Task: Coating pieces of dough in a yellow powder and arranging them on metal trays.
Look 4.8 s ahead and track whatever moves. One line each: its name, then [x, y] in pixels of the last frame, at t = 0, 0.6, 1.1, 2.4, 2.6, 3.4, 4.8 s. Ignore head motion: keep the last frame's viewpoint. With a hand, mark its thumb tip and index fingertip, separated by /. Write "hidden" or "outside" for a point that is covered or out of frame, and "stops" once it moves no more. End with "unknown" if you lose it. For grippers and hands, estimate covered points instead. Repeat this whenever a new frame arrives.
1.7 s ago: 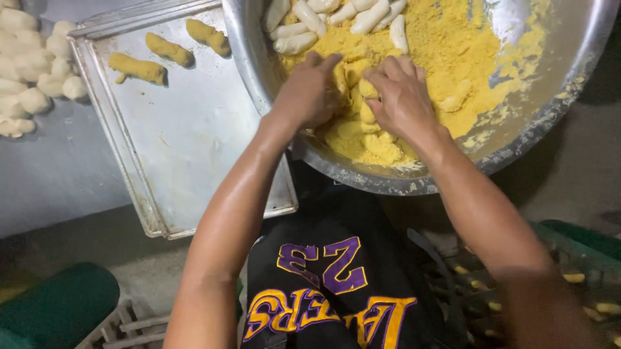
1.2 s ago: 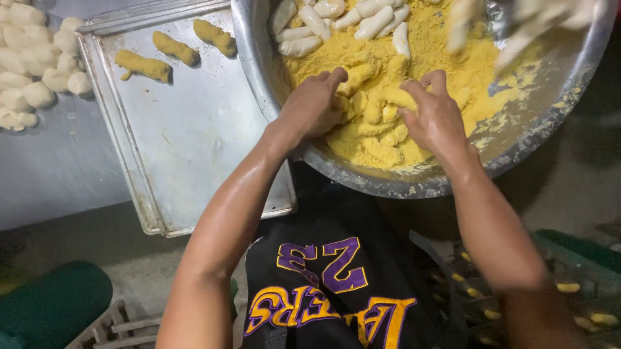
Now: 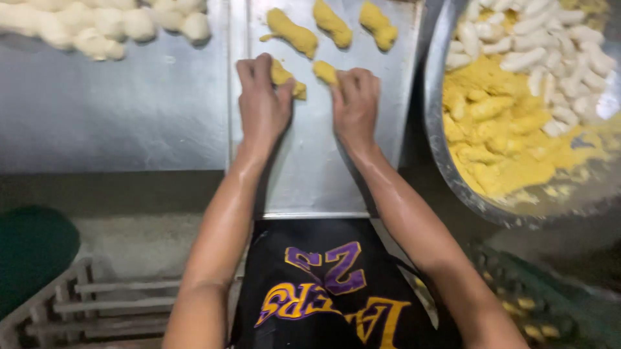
yellow coated dough piece: hidden hidden [538, 90] [371, 74] stops
yellow coated dough piece: hidden hidden [490, 82] [271, 123] stops
yellow coated dough piece: hidden hidden hidden hidden hidden [335, 135] [314, 121]
yellow coated dough piece: hidden hidden hidden hidden [477, 120] [386, 146] [363, 120]
left hand: [283, 76]/[261, 56] [472, 108]/[479, 95] [518, 107]/[518, 79] [454, 117]/[460, 106] [445, 117]/[442, 107] [355, 130]/[347, 114] [459, 119]/[462, 106]
right hand: [328, 88]/[333, 70] [483, 119]/[475, 94] [557, 116]/[567, 102] [465, 141]/[465, 119] [496, 131]/[497, 116] [402, 153]/[407, 129] [482, 122]/[486, 107]

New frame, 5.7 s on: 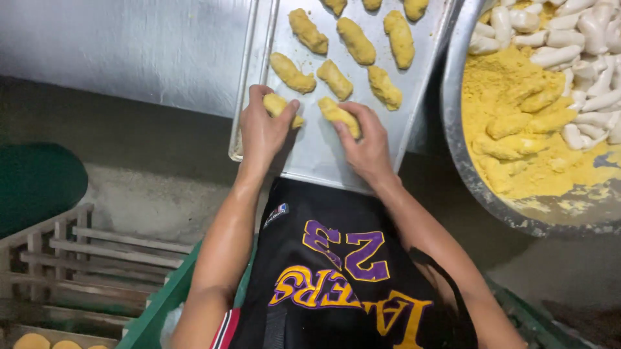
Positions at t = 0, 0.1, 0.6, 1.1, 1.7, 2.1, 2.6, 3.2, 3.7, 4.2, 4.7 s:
yellow coated dough piece: [340, 116] [324, 114] stops
yellow coated dough piece: hidden hidden hidden [528, 134] [528, 121] [345, 141] [292, 146] [284, 141] stops
yellow coated dough piece: hidden hidden hidden [598, 119] [520, 139] [400, 126] [363, 111] stops
yellow coated dough piece: hidden hidden hidden hidden hidden hidden hidden [548, 138] [617, 182] [410, 177] [348, 157]
left hand: [301, 102]/[275, 89] [289, 99]/[262, 89] [310, 92]/[289, 75] [512, 137]/[513, 128] [533, 133]/[543, 112] [352, 157]/[351, 135] [276, 160]/[292, 146] [429, 152]/[462, 130] [549, 101]/[549, 79] [353, 148]/[338, 135] [322, 165]/[327, 151]
right hand: [344, 122]/[349, 105] [323, 124]/[329, 107] [504, 129]/[503, 104] [611, 126]/outside [567, 132]/[560, 111] [401, 132]/[409, 113] [363, 128]/[372, 115] [539, 149]/[549, 127] outside/[620, 159] [403, 176]/[411, 151] [356, 171]/[362, 155]

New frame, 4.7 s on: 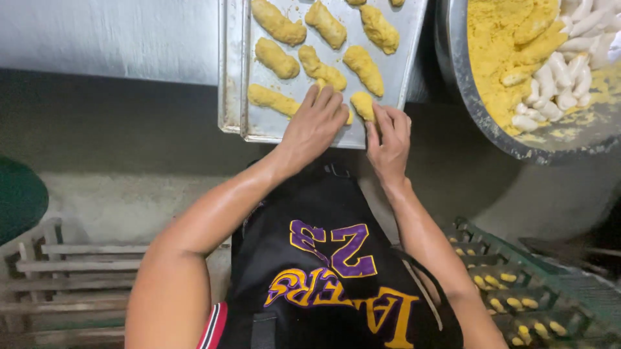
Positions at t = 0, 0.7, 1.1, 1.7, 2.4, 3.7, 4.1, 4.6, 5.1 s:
metal baking tray: [332, 39] [332, 39] [332, 39] [332, 39] [332, 39] [332, 39] [332, 39] [334, 15] [322, 49]
yellow coated dough piece: [326, 25] [326, 25] [326, 25] [345, 33] [326, 35] stops
yellow coated dough piece: [335, 102] [320, 110] stops
yellow coated dough piece: [364, 107] hidden hidden [370, 123] stops
left hand: [334, 122]/[338, 106] [308, 80]/[294, 30] [295, 72]/[278, 27] [288, 64]/[273, 13] [296, 52]/outside outside [181, 20]/outside [240, 141]/[236, 130] [198, 153]/[202, 126]
right hand: [368, 125]/[374, 105] [343, 85]/[361, 46] [311, 45]/[321, 2] [326, 56]/[339, 21] [338, 27]/outside outside [409, 7]/outside [390, 141]/[394, 137] [356, 187]/[366, 156]

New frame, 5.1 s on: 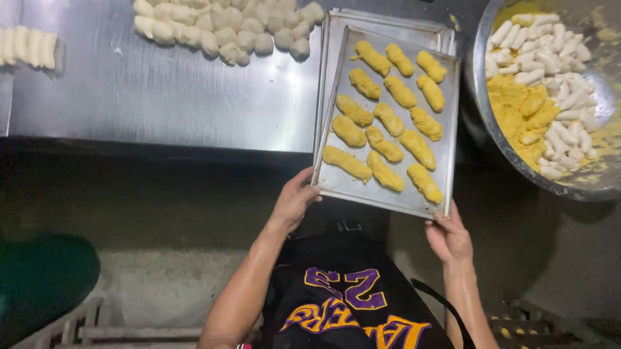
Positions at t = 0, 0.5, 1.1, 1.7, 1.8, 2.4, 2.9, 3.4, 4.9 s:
metal baking tray: [390, 121] [357, 54] outside outside outside hidden hidden hidden hidden
yellow coated dough piece: hidden hidden hidden hidden hidden hidden hidden [549, 96] [346, 38]
yellow coated dough piece: hidden hidden hidden hidden hidden hidden hidden [563, 134] [374, 43]
yellow coated dough piece: hidden hidden hidden hidden hidden hidden hidden [585, 117] [411, 37]
left hand: [317, 187]/[317, 170] [292, 121]/[292, 99] [263, 48]/[259, 33] [213, 143]/[212, 136] [222, 140]/[221, 134] [380, 138]/[383, 127] [559, 103]/[575, 86] [582, 97]/[579, 81] [388, 39]/[389, 31]
right hand: [435, 214]/[437, 191] [419, 142]/[422, 120] outside [479, 6]/[486, 4] [476, 13]/[482, 12] [579, 126]/[589, 112] [546, 124]/[565, 112] [615, 103]/[595, 103] [411, 36]/[417, 7]

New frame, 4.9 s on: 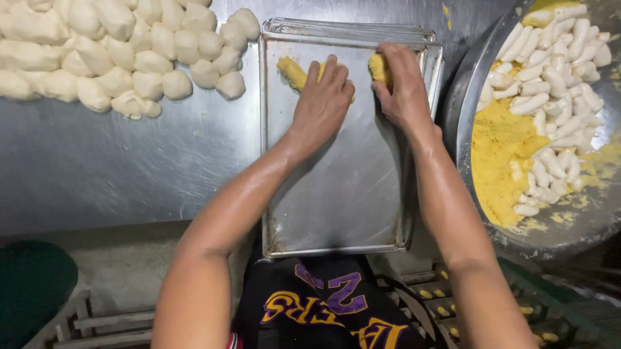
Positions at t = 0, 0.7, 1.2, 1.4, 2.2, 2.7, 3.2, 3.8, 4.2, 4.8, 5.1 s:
yellow coated dough piece: hidden hidden hidden hidden [516, 159] [298, 128] stops
yellow coated dough piece: hidden hidden [541, 164] [576, 177] [550, 165] [331, 114] [338, 117] stops
left hand: [344, 94]/[346, 82] [404, 124]/[431, 98] [518, 209]/[522, 202] [514, 209]/[523, 200] [536, 184]/[539, 158] [305, 127]/[294, 113] [287, 84]/[306, 71] [355, 121]/[376, 96] [539, 187]/[563, 173] [535, 157]/[545, 146] [528, 180]/[538, 170]
right hand: [376, 85]/[385, 49] [583, 156]/[585, 137] [564, 183]/[571, 168] [613, 198]/[608, 180] [568, 186]/[572, 169] [343, 133]/[349, 112] [372, 83]/[385, 54] [606, 179]/[619, 165] [532, 181]/[550, 161] [540, 210]/[533, 198] [556, 183]/[555, 161]

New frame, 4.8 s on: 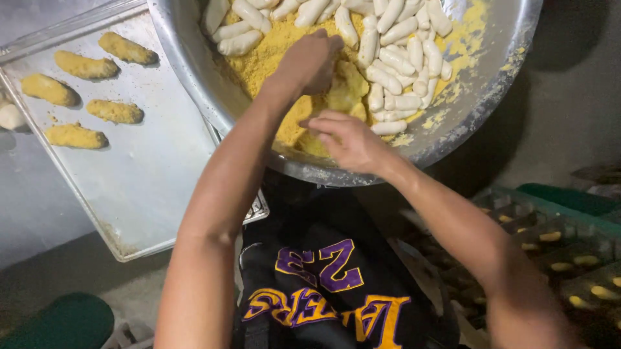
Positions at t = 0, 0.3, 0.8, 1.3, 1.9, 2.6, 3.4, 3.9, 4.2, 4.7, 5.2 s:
yellow coated dough piece: hidden hidden hidden hidden hidden [288, 72] [285, 64] [220, 88] [137, 104] [71, 179] [66, 178]
yellow coated dough piece: hidden hidden hidden hidden hidden hidden [312, 60] [241, 113] [250, 92] [93, 105] [92, 114]
left hand: [326, 69]/[337, 52] [342, 96]/[355, 81] [315, 107]/[312, 91] [282, 87]/[274, 74] [310, 109]/[300, 75] [291, 98]/[269, 75] [295, 69]/[284, 42] [202, 66]/[199, 44] [110, 93]/[104, 76] [75, 174]/[49, 170] [56, 172]/[26, 168]
right hand: [336, 127]/[324, 117] [376, 88]/[367, 63] [347, 90]/[347, 67] [327, 87]/[329, 60] [334, 109]/[323, 75] [326, 113]/[339, 89] [312, 78]/[316, 52] [236, 129]/[225, 93] [246, 101]/[248, 79] [114, 114]/[98, 98] [187, 111]/[169, 86]

